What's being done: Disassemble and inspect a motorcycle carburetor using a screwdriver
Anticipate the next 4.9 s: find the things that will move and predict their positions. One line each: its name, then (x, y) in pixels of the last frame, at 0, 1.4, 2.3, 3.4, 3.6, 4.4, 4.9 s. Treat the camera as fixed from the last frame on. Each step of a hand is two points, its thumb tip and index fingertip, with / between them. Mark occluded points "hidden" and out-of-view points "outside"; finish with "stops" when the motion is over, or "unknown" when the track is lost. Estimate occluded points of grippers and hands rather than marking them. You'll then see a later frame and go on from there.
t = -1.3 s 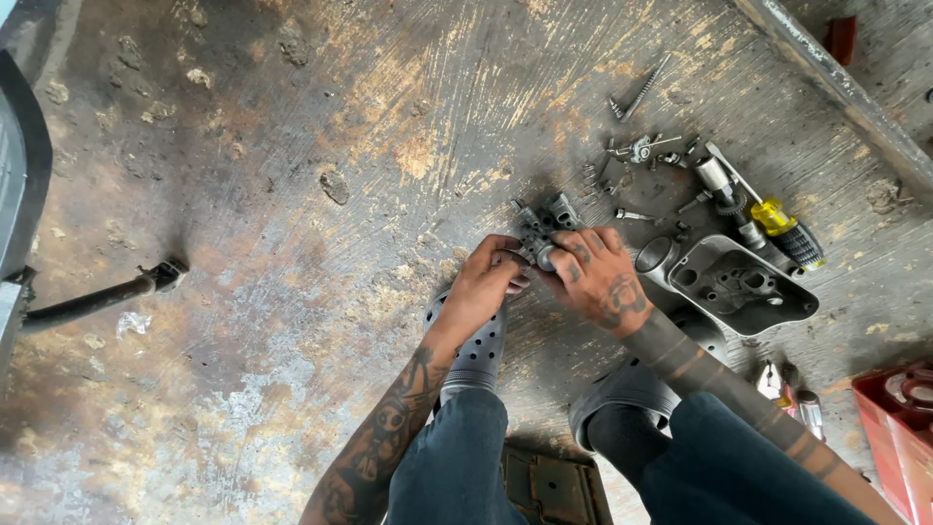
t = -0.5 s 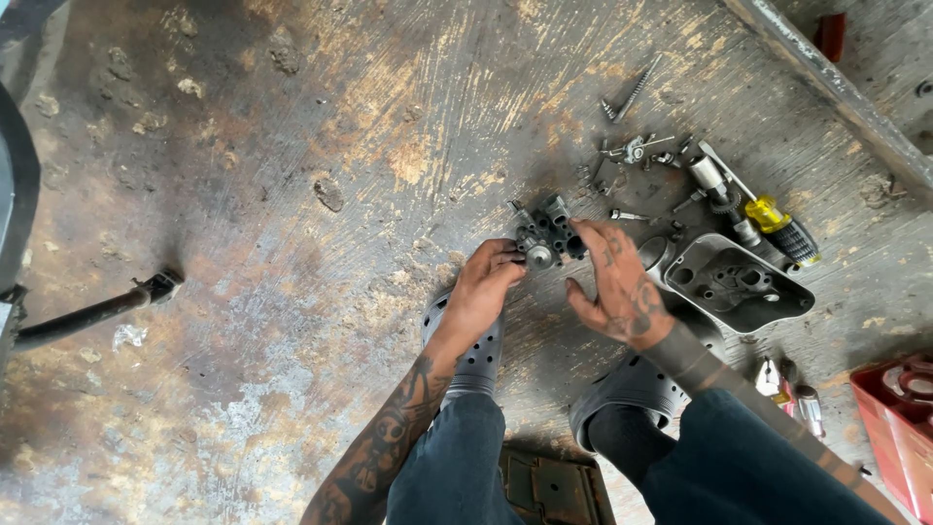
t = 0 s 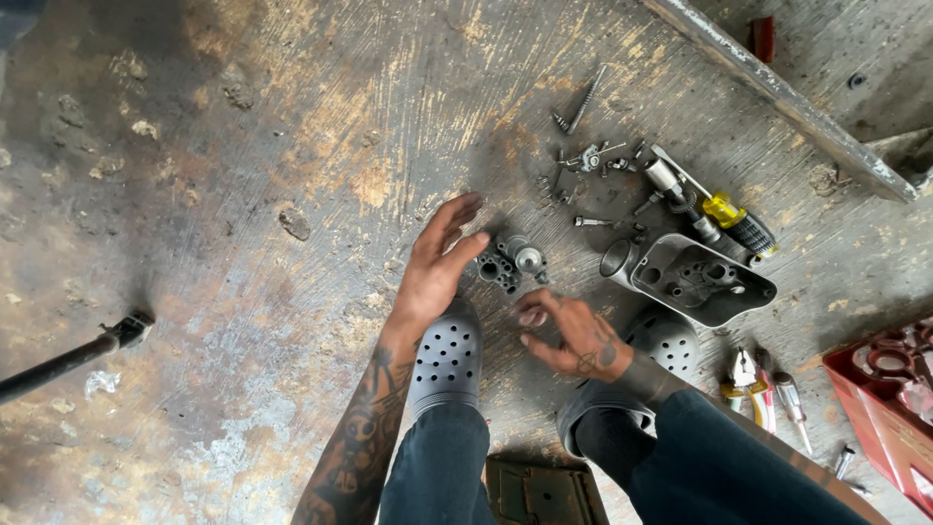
grey metal carburetor body: (509, 262) (514, 254) (519, 251) (489, 261) stops
left hand: (490, 238)/(479, 197) (518, 289)/(491, 230) (474, 275)/(472, 229) (483, 282)/(487, 235) stops
right hand: (525, 337)/(521, 308) (609, 199)/(612, 187) (542, 260)/(541, 251) (491, 243)/(488, 243) (488, 244)/(487, 246) (480, 245)/(492, 241) (476, 247)/(486, 242)

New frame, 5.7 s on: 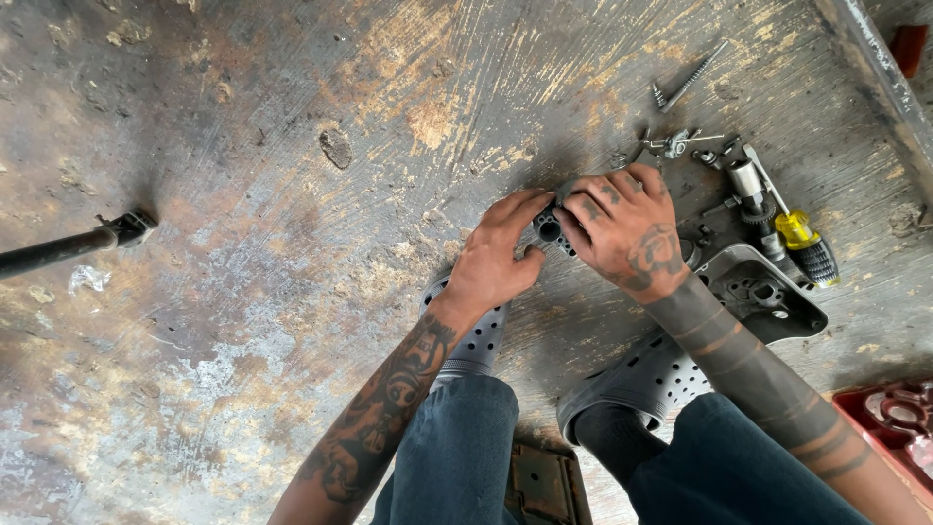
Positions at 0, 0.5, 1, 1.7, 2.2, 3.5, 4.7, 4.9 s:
grey metal carburetor body: (551, 226) (550, 225) (556, 223) (571, 217) (569, 217) (575, 219) stops
right hand: (557, 200)/(572, 206) (553, 200)/(575, 200) (551, 199)/(569, 196) (572, 202)/(582, 206) (573, 197)/(584, 198) (705, 161)/(720, 148) (624, 246)/(628, 233) (638, 229)/(637, 222)

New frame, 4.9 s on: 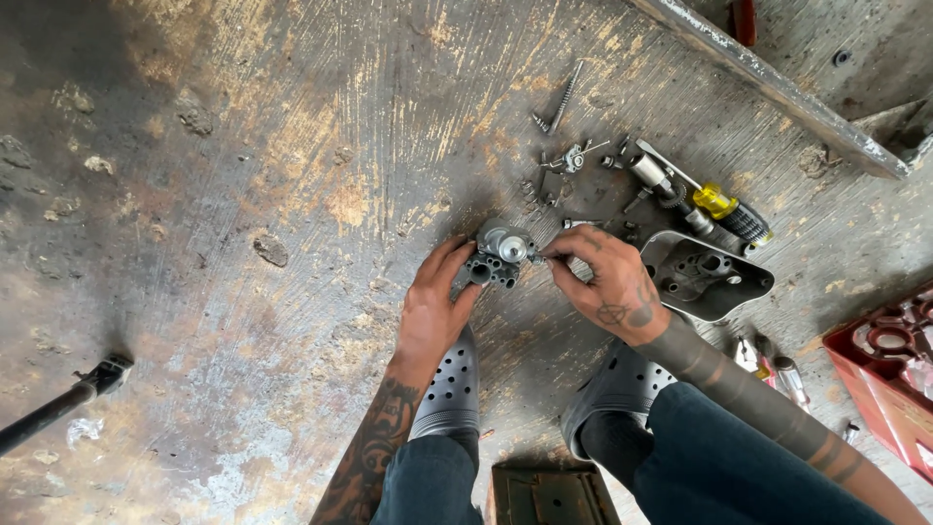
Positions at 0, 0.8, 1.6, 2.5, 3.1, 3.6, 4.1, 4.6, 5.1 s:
grey metal carburetor body: (497, 257) (498, 257) (500, 258) (505, 261) (505, 265) (511, 240) (511, 255) (530, 281) (518, 301)
yellow and black screwdriver: (711, 200) (711, 200) (711, 200) (711, 200) (720, 209) (774, 197) (662, 343) (584, 372) (529, 383)
left hand: (478, 284)/(476, 245) (482, 282)/(475, 245) (483, 282)/(476, 246) (485, 287)/(481, 249) (489, 289)/(475, 249) (468, 299)/(457, 243) (488, 277)/(477, 228) (518, 281)/(508, 241) (508, 289)/(506, 267)
right hand: (551, 259)/(547, 254) (532, 248)/(532, 243) (533, 242)/(536, 243) (647, 214)/(653, 196) (735, 227)/(742, 198) (793, 208)/(821, 169) (719, 337)/(749, 296) (657, 373)/(656, 337) (599, 392)/(596, 360)

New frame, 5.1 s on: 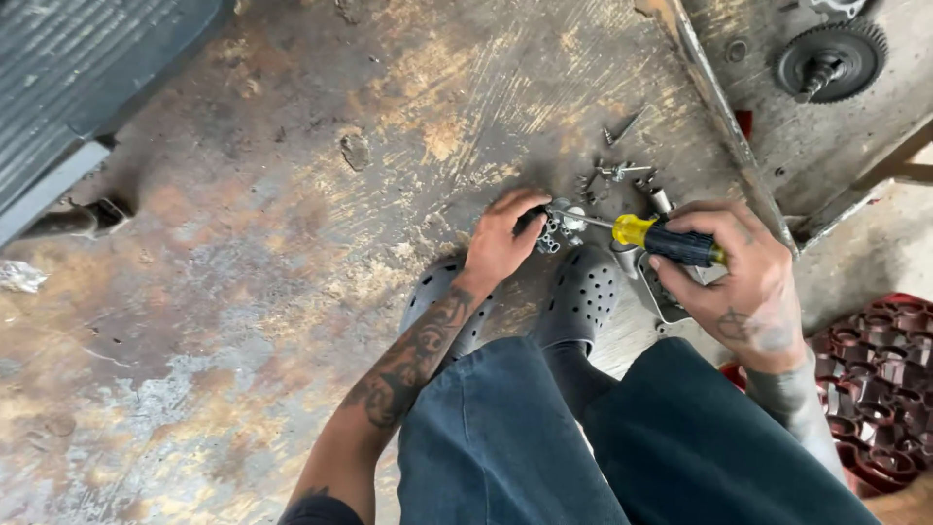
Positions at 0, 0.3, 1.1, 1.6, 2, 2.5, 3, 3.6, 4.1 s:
yellow and black screwdriver: (633, 230) (633, 225) (622, 221) (619, 212) (613, 210) stops
right hand: (659, 266)/(675, 226) (654, 259)/(675, 221) (639, 247)/(656, 214) (643, 225)/(659, 179) (635, 218)/(643, 175) (613, 215)/(629, 186) (620, 207)/(654, 173) (637, 232)/(649, 173) (628, 217)/(648, 174)

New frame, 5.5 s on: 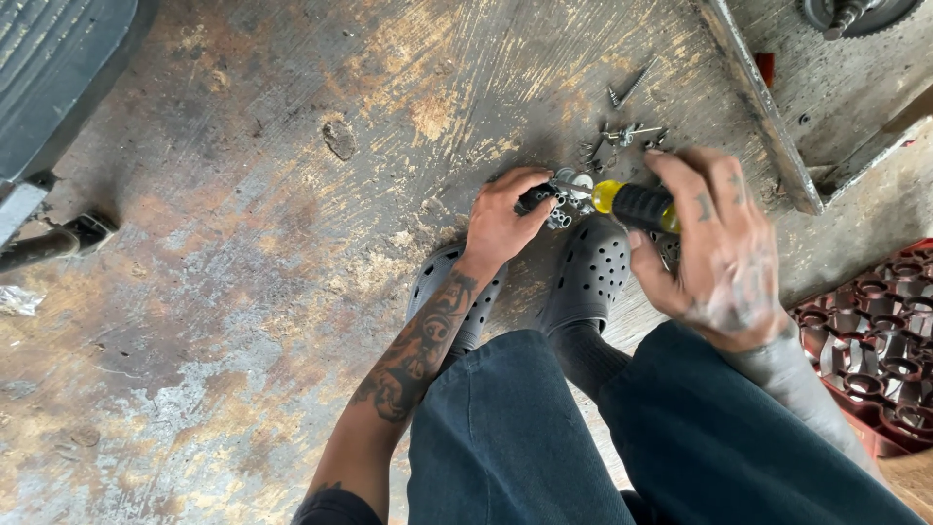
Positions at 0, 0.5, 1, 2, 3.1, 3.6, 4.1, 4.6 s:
right hand: (636, 216)/(655, 151) (631, 211)/(649, 149) (616, 221)/(636, 144) (637, 215)/(647, 168) (641, 208)/(659, 136) (642, 202)/(655, 142) (641, 215)/(649, 136) (639, 214)/(641, 155)

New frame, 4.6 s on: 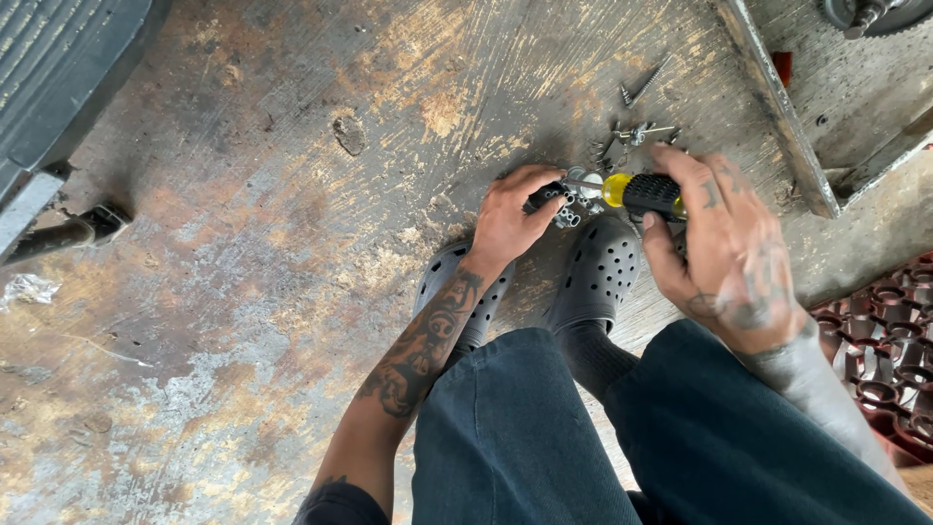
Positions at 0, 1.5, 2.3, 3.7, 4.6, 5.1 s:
right hand: (655, 210)/(660, 148) (651, 213)/(669, 162) (632, 201)/(686, 171) (648, 210)/(671, 171) (644, 211)/(672, 171) (640, 210)/(665, 152)

